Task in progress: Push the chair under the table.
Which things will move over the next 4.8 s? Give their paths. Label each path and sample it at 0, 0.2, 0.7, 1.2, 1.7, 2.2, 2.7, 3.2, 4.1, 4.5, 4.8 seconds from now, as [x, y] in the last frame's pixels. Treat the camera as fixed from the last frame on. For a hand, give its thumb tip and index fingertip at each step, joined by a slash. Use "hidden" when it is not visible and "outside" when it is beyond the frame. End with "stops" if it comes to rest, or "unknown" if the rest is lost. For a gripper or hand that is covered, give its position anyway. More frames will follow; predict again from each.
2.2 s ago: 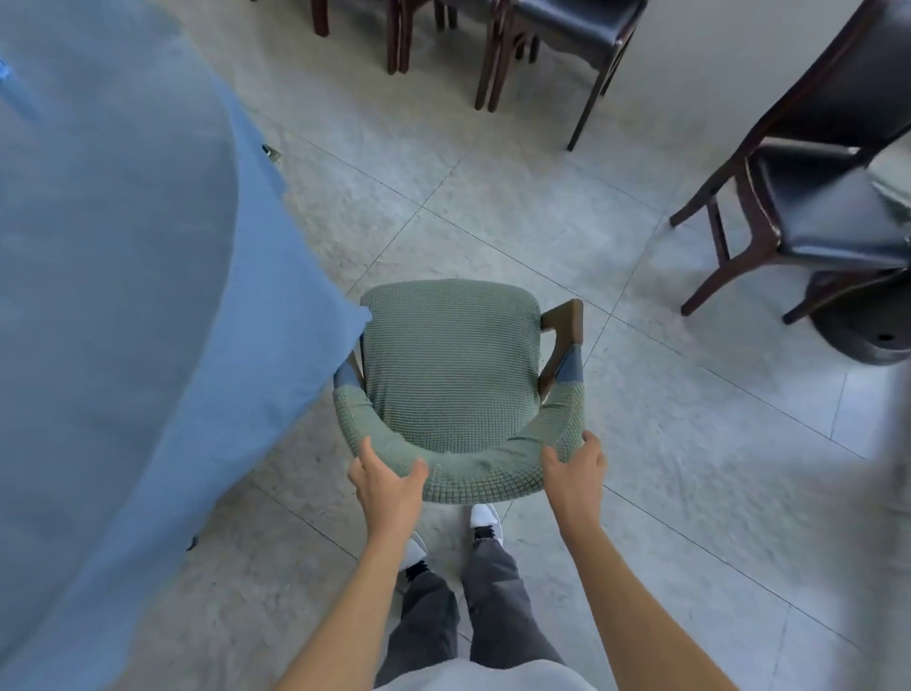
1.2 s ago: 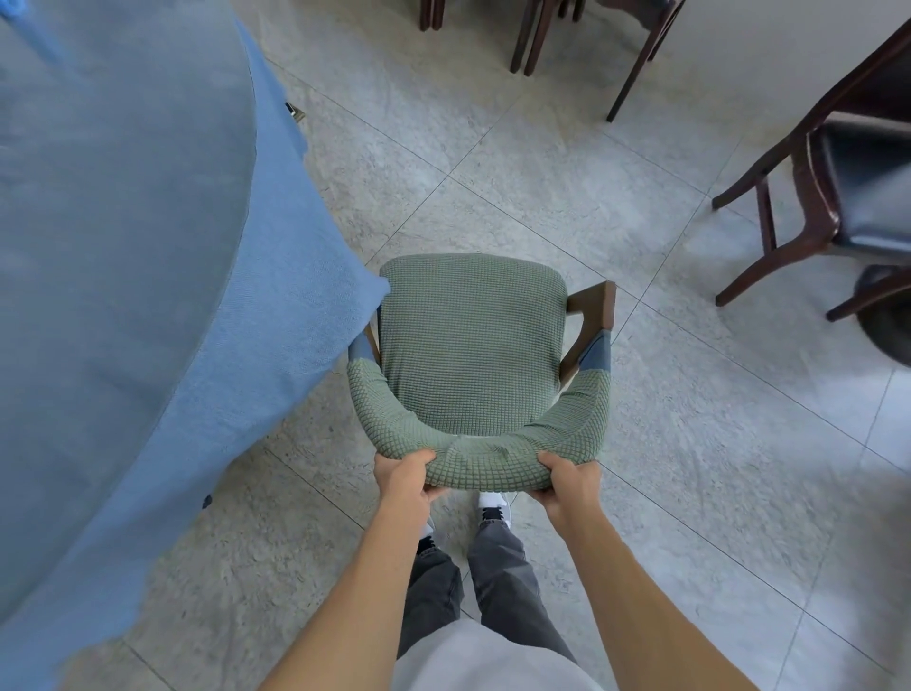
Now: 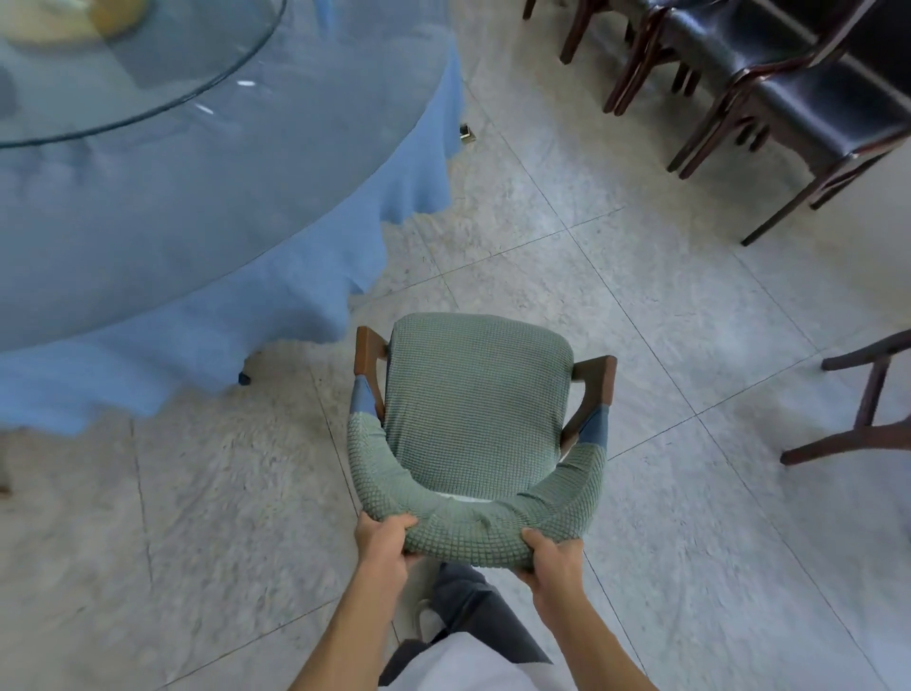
green upholstered wooden armchair: [477, 435] [457, 460] [398, 508] [419, 474] [437, 404] [423, 364] [382, 310] [353, 274] [361, 221] [365, 212] [367, 210]
left hand: [420, 526]/[392, 498] [410, 566]/[376, 536] [393, 633]/[361, 618] [441, 579]/[414, 579] [456, 487]/[436, 492] [441, 445]/[418, 452] [394, 383]/[377, 390] [357, 326]/[341, 335] [332, 241]/[322, 257] [334, 222]/[312, 237] [337, 220]/[312, 235]
right hand: [520, 539]/[539, 533] [515, 557]/[528, 550] [491, 567]/[505, 550] [525, 507]/[535, 491] [534, 423]/[535, 418] [515, 376]/[518, 373] [470, 324]/[472, 319] [430, 272]/[433, 272] [398, 192]/[403, 195] [397, 176]/[393, 182] [397, 174]/[394, 181]

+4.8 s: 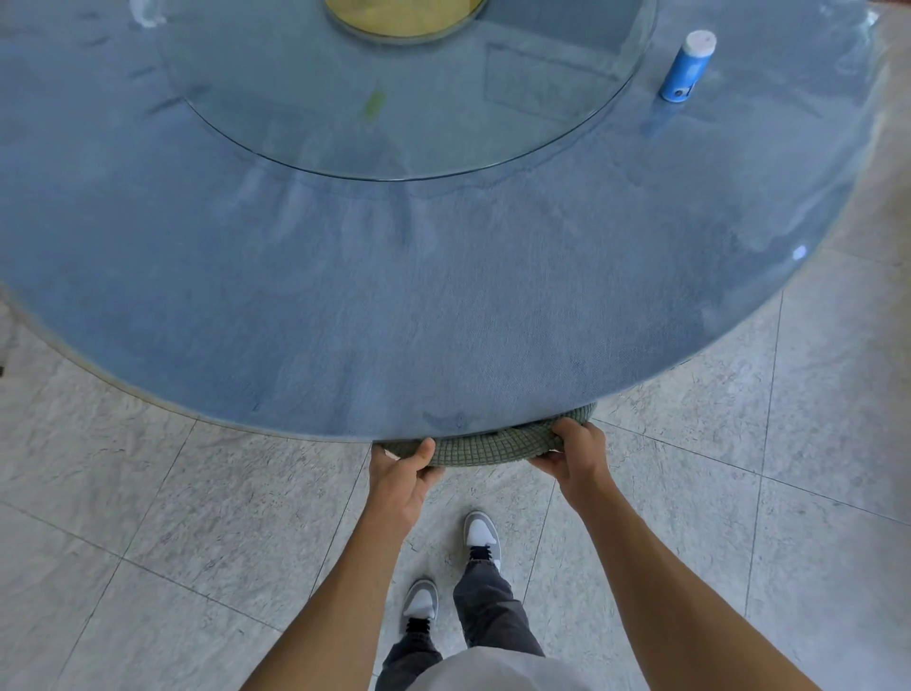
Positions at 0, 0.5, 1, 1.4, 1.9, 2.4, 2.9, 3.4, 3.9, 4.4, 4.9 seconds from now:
green upholstered wooden armchair: [484, 446] [483, 413] [483, 413] [483, 413] [483, 413] [483, 413] hidden hidden hidden hidden hidden
left hand: [435, 448]/[407, 425] [415, 451]/[393, 445] [384, 366]/[343, 325] [359, 326]/[299, 259] [198, 372]/[121, 322] outside outside outside outside outside outside
right hand: [553, 433]/[549, 423] [565, 435]/[572, 432] [552, 332]/[570, 291] [512, 291]/[531, 228] [294, 327]/[314, 270] outside outside outside outside outside outside

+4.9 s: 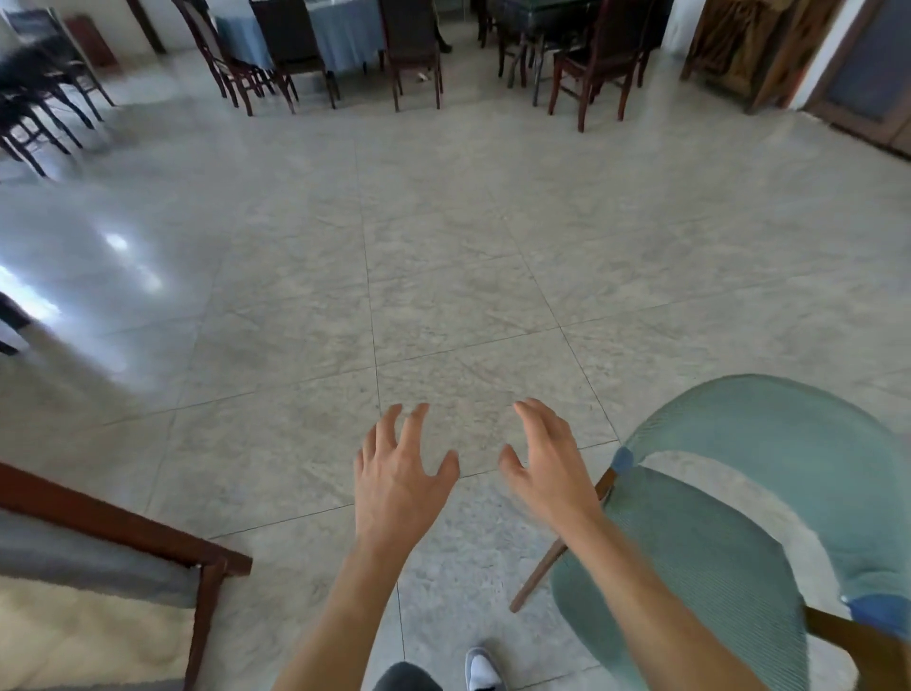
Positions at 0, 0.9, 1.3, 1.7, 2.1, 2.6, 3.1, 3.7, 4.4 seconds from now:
left hand: [453, 453]/[422, 405] [597, 243]/[600, 216] [725, 209]/[733, 186] [838, 198]/[856, 179] outside outside outside outside [870, 435]/outside
right hand: [505, 446]/[518, 400] [633, 261]/[660, 248] [748, 234]/[778, 230] [858, 226]/[897, 228] outside outside [890, 427]/[872, 456] [815, 377]/[785, 390] [757, 394]/[730, 394]

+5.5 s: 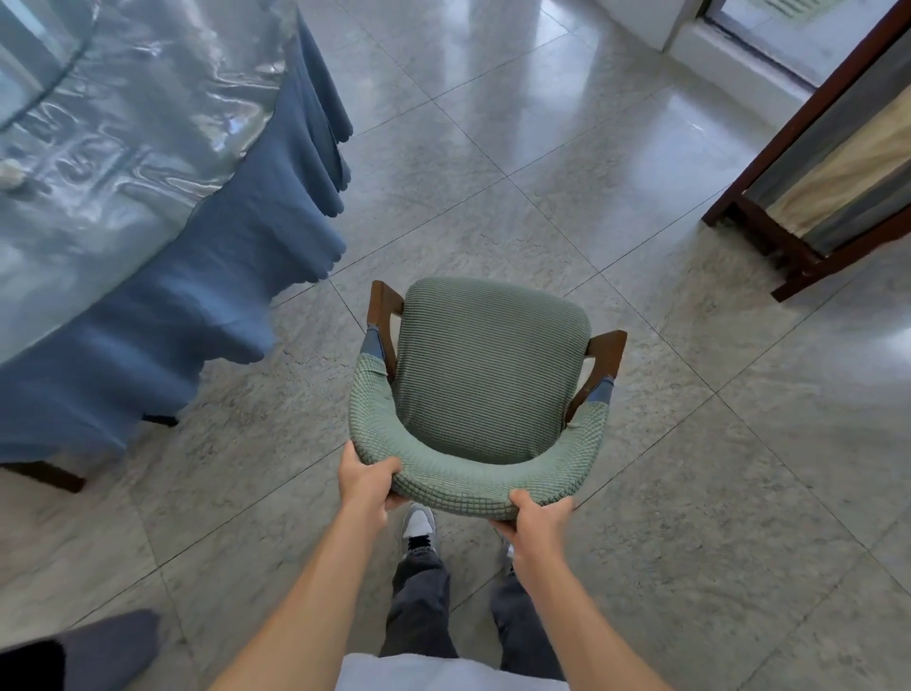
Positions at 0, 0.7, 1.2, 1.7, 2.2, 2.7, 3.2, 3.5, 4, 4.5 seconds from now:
green upholstered wooden armchair: [484, 396] [475, 449] [486, 480] [512, 486] [527, 460] [536, 401] [536, 353] [536, 353] [537, 351] [536, 341]
left hand: [402, 468]/[378, 437] [441, 561]/[390, 546] [480, 602]/[415, 608] [524, 606]/[456, 623] [558, 568]/[492, 592] [587, 489]/[534, 523] [595, 423]/[554, 463] [589, 422]/[548, 459] [601, 416]/[555, 458] [598, 411]/[548, 447]
right hand: [509, 495]/[549, 484] [554, 519]/[578, 486] [583, 528]/[590, 498] [616, 520]/[620, 495] [633, 476]/[632, 453] [641, 393]/[632, 374] [635, 328]/[625, 317] [635, 325]/[626, 311] [635, 326]/[626, 315] [634, 323]/[622, 307]

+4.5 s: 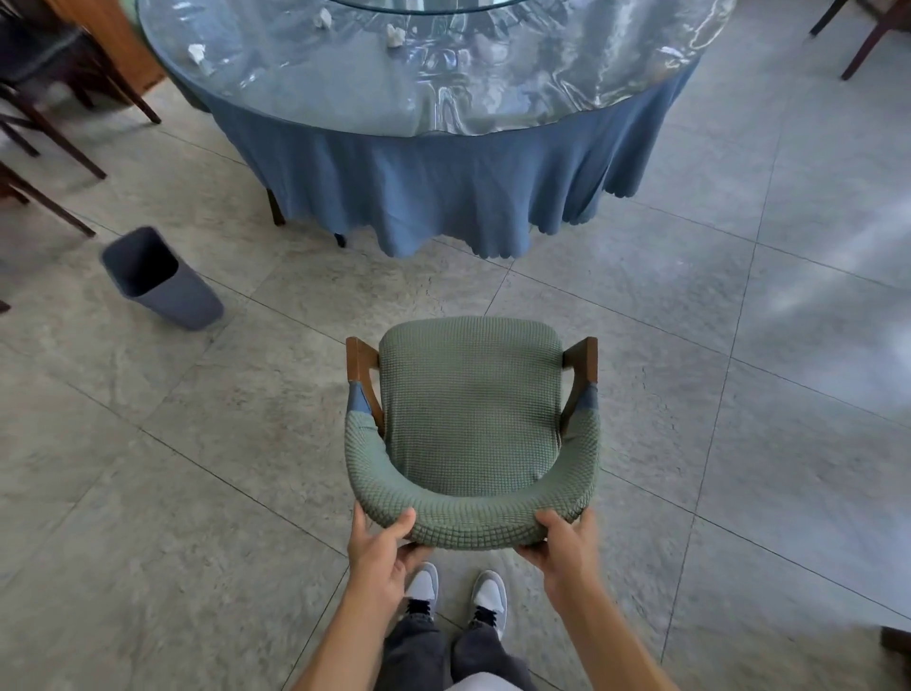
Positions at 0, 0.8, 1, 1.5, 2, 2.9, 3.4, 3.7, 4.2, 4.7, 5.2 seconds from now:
green upholstered wooden armchair: [471, 430] [489, 353] [490, 333] [497, 292] [504, 258] [505, 243] [504, 239] [504, 240] [500, 228] stops
left hand: [419, 516]/[373, 489] [456, 383]/[412, 372] [462, 348]/[416, 344] [475, 281]/[435, 279] [502, 226]/[463, 231] [498, 156]/[460, 170] [492, 142]/[454, 152] [491, 144]/[454, 151] [490, 139]/[456, 153] [492, 87]/[467, 76] outside
right hand: [538, 517]/[554, 499] [560, 383]/[570, 374] [563, 345]/[573, 336] [569, 278]/[577, 274] [586, 211]/[591, 211] [572, 147]/[574, 145] [566, 127]/[567, 121] [566, 128]/[567, 124] [567, 123]/[578, 131] [568, 70]/[574, 61] outside

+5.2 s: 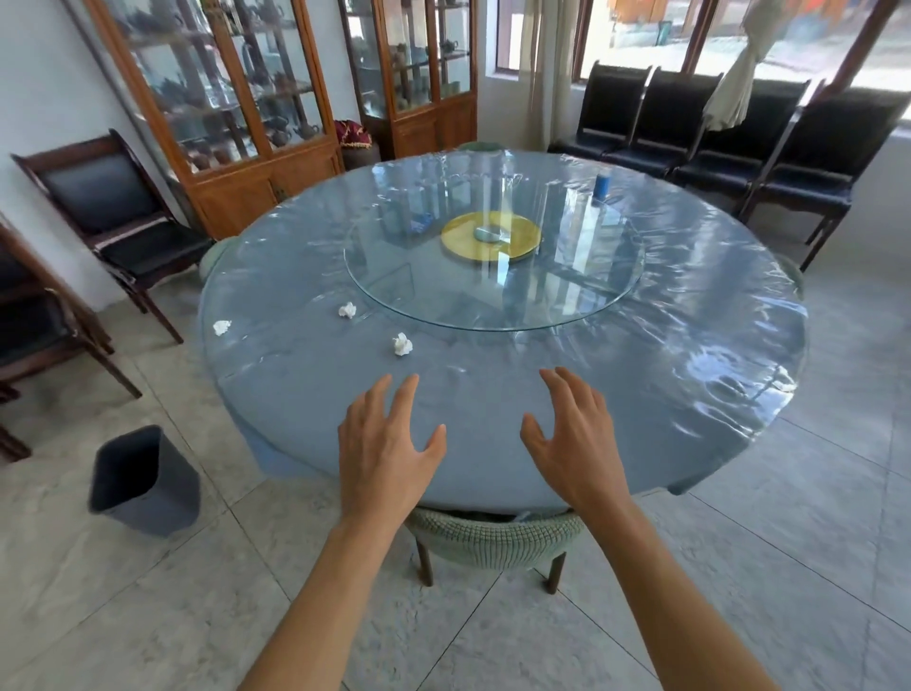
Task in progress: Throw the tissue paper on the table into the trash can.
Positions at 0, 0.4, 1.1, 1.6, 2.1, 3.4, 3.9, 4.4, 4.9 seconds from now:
crumpled white tissue: [221, 328] [221, 328] [221, 328] [221, 328] [221, 328] [221, 328] [292, 312] [298, 310] [290, 302]
left hand: [436, 431]/[409, 384] [402, 431]/[370, 380] [227, 363]/[199, 329] [161, 324]/[137, 298] [184, 300]/[169, 284] [251, 324]/[260, 317] [287, 314]/[295, 309] [292, 311]/[301, 306] [287, 302]/[293, 299]
right hand: [526, 417]/[545, 373] [491, 406]/[507, 357] [308, 345]/[322, 310] [228, 314]/[239, 285] [225, 292]/[237, 274] [297, 303]/[315, 296] [337, 305]/[351, 297] [345, 316]/[345, 311] [339, 309]/[339, 303]

